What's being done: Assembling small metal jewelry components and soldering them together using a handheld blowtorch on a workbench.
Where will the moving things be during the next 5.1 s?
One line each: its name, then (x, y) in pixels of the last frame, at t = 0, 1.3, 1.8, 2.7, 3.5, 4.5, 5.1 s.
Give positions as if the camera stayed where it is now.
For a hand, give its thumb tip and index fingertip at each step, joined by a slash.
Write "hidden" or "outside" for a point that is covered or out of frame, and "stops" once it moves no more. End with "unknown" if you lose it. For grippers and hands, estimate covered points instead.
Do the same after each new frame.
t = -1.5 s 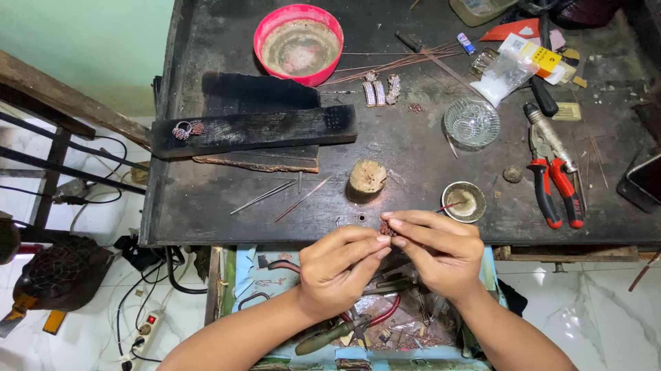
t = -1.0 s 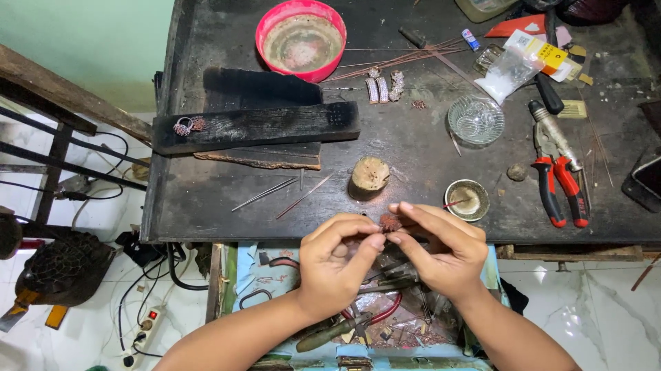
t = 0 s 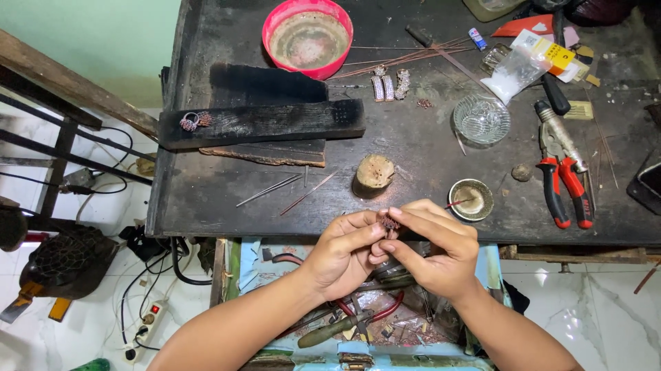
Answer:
ornate copper ring: (389, 225) (395, 188) (397, 186) (407, 193) (409, 198) stops
left hand: (380, 226)/(388, 227) (385, 190)/(394, 186) (387, 190)/(396, 184) (390, 196)/(397, 191) (390, 210)/(400, 201) (394, 213)/(397, 203) (395, 212)/(398, 203)
right hand: (381, 235)/(388, 213) (388, 211)/(398, 174) (392, 210)/(403, 174) (417, 200)/(416, 187) (408, 213)/(428, 198) (408, 214)/(420, 186) (409, 218)/(433, 176)

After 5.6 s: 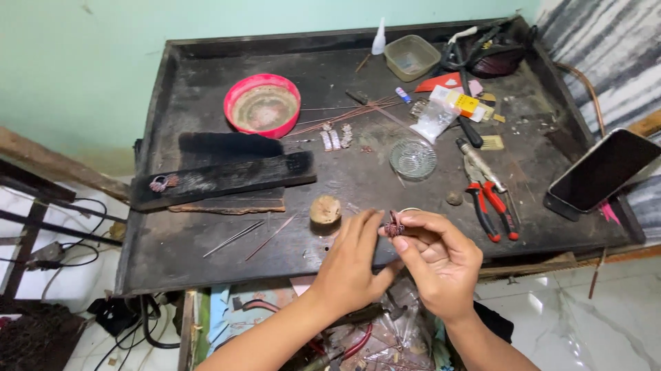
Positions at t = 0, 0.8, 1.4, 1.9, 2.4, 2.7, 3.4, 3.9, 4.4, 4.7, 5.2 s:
ornate copper ring: (393, 227) (406, 237) (379, 248) (359, 251) (350, 248) (341, 253) (347, 246) (350, 242) (350, 243) (347, 245) (345, 245)
small round metal cup: (411, 218) (415, 218) (308, 251) (305, 248) (305, 248) (305, 248) (305, 248) (302, 247) (298, 241) (298, 241) (294, 246)
thin red applicator stick: hidden hidden (302, 255) (295, 255) (294, 253) (291, 249) (280, 251) hidden hidden hidden hidden
left hand: (397, 262)/(383, 214) (415, 237)/(411, 203) (319, 267)/(297, 236) (294, 272)/(277, 245) (286, 264)/(286, 262) (280, 257)/(281, 255) (273, 256)/(273, 265) (310, 259)/(281, 232) (307, 254)/(283, 227) (306, 253)/(281, 225) (302, 261)/(280, 232)
right hand: (399, 240)/(403, 223) (410, 248)/(420, 226) (387, 258)/(392, 234) (365, 259)/(373, 236) (354, 257)/(362, 228) (344, 263)/(348, 237) (348, 256)/(352, 235) (351, 252)/(355, 231) (352, 254)/(355, 231) (348, 255)/(352, 233) (347, 256)/(350, 233)

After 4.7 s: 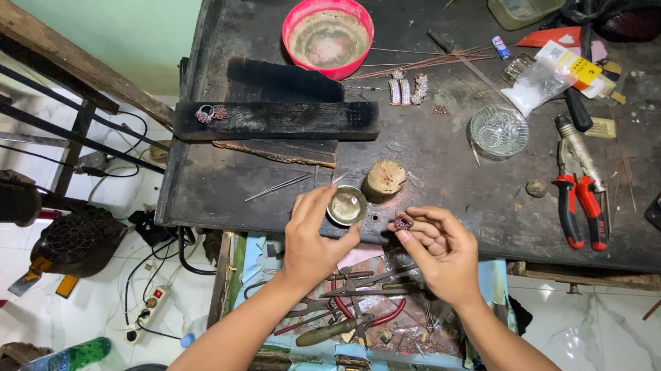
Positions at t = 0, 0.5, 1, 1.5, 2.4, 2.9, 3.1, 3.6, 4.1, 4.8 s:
ornate copper ring: (403, 223) (400, 221) (394, 224) (387, 224) (375, 227) stops
thin red applicator stick: hidden hidden hidden hidden (331, 216) (333, 217) (335, 217) (335, 222) (346, 224) (349, 226)
left hand: (355, 222)/(333, 187) (350, 230)/(331, 194) (355, 239)/(333, 199) (314, 216)/(320, 208) (319, 220)/(321, 218) (321, 219)/(323, 219) (323, 221)/(325, 221) (326, 223)/(329, 224) (336, 228)/(338, 227) (340, 229)/(341, 227)
right hand: (402, 234)/(411, 210) (400, 234)/(409, 210) (392, 239)/(401, 215) (389, 236)/(397, 215) (377, 240)/(384, 218) stops

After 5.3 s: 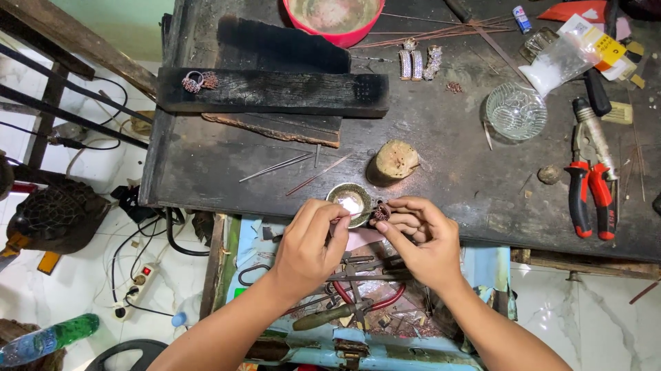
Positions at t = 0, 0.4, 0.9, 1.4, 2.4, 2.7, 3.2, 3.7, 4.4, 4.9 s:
thin red applicator stick: (356, 214) (357, 214) (358, 215) (338, 200) (343, 206) (351, 211) (356, 217) stops
left hand: (346, 218)/(348, 215) (347, 219)/(349, 215) (346, 219)/(349, 217) (324, 204)/(325, 204) (331, 210)/(331, 210) (335, 213)/(337, 215) (343, 216)/(346, 218) stops
right hand: (383, 225)/(392, 203) (382, 225)/(393, 202) (383, 225)/(392, 202) (390, 221)/(401, 196) (388, 222)/(400, 195) (391, 219)/(404, 194) (391, 223)/(402, 196) stops

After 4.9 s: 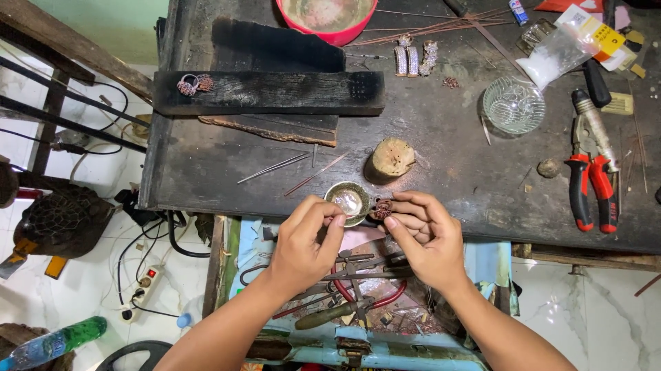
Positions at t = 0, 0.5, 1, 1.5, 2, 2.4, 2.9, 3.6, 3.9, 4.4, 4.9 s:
thin red applicator stick: (353, 215) (353, 216) (338, 204) (337, 200) (340, 209) (354, 216) stops
left hand: (340, 216)/(344, 219) (340, 216)/(343, 219) (327, 206)/(329, 208) (326, 205)/(327, 206) (330, 210)/(331, 211) (340, 218)/(343, 218) stops
right hand: (393, 221)/(398, 196) (392, 222)/(398, 197) (391, 219)/(397, 194) (390, 220)/(396, 198) (388, 221)/(393, 200) (387, 222)/(392, 205) (385, 222)/(391, 208) stops

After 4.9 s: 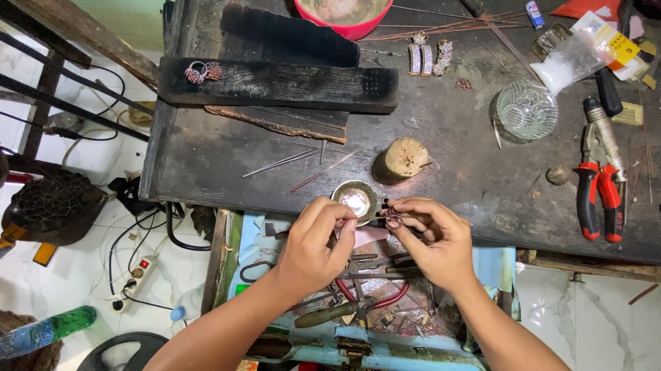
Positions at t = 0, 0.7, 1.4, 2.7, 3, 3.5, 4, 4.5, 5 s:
thin red applicator stick: (367, 217) (346, 202) (345, 199) (369, 219) stops
left hand: (352, 220)/(355, 220) (333, 204)/(334, 205) (333, 203)/(335, 204) (353, 218)/(356, 220) (356, 220)/(359, 221) (356, 221)/(359, 221) (357, 220)/(360, 220) (351, 220)/(355, 221) (357, 224)/(359, 222)

